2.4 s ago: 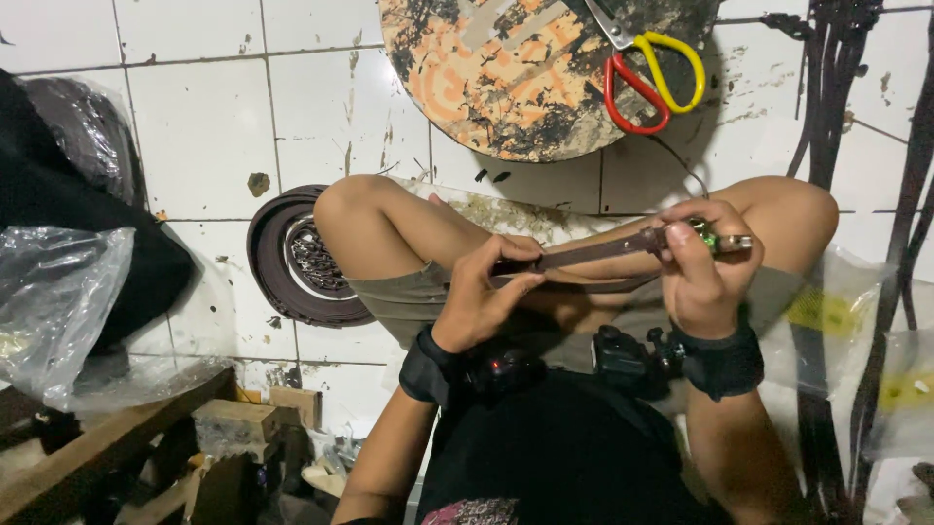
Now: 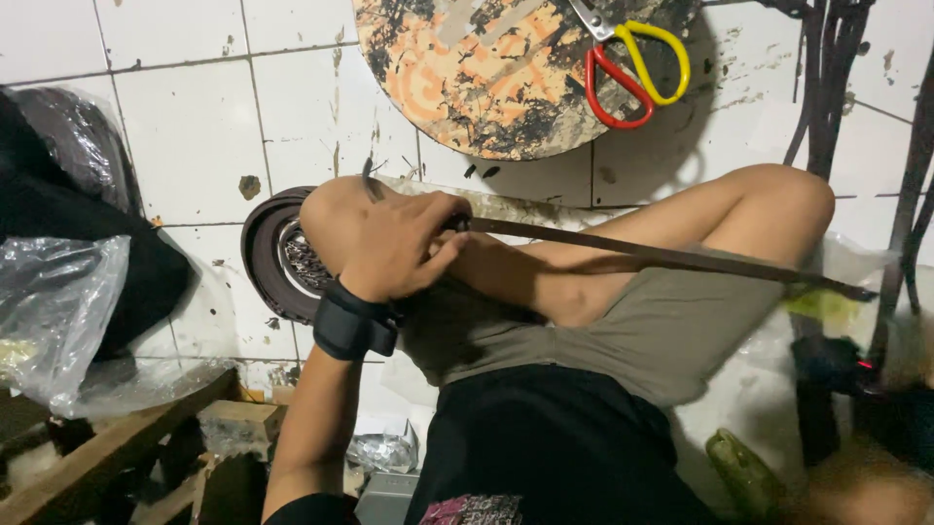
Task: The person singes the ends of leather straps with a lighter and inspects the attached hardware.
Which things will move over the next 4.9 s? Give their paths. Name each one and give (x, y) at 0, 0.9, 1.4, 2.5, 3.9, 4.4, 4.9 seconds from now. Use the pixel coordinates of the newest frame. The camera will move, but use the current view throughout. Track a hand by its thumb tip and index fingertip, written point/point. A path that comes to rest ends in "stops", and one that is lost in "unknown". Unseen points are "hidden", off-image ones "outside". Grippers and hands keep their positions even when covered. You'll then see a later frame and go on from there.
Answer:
green lighter: hidden (621, 264) (596, 259) (576, 273) (565, 270) (580, 267) (577, 265)
brown leather strap: (584, 241) (573, 230) (588, 228) (575, 228) (569, 228) (565, 229) (559, 231)
left hand: (462, 239)/(459, 214) (385, 222)/(387, 195) (540, 275)/(537, 247) (556, 286)/(541, 258) (558, 292)/(539, 264) (552, 297)/(532, 273) (544, 292)/(526, 270)

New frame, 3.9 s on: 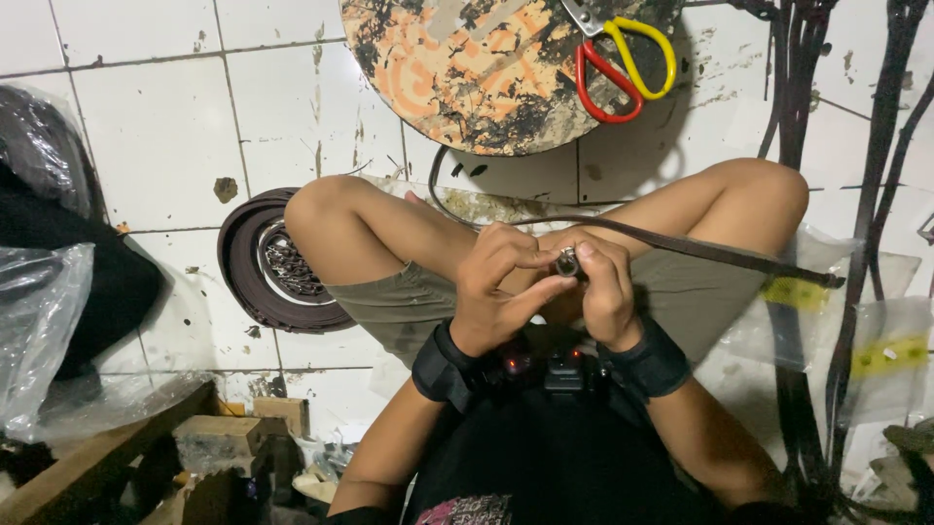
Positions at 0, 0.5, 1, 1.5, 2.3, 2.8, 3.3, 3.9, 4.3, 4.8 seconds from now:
green lighter: (571, 262) (589, 259) (585, 257) (565, 272) (563, 272) (576, 266) (573, 266) (592, 260) (597, 257) (575, 269)
left hand: (567, 284)/(550, 256) (562, 289)/(544, 265) (555, 284)/(538, 261) (554, 287)/(534, 258) (557, 288)/(536, 259) (548, 282)/(537, 255) (549, 283)/(541, 254) (548, 298)/(540, 265) (546, 293)/(546, 257) (550, 305)/(538, 270)
right hand: (588, 246)/(557, 267) (568, 266)/(569, 253) (564, 258)/(567, 255) (576, 247)/(562, 274) (577, 248)/(560, 278) (589, 240)/(566, 272) (591, 246)/(551, 258) (568, 270)/(555, 265) (565, 267)/(555, 257) (590, 250)/(567, 278)

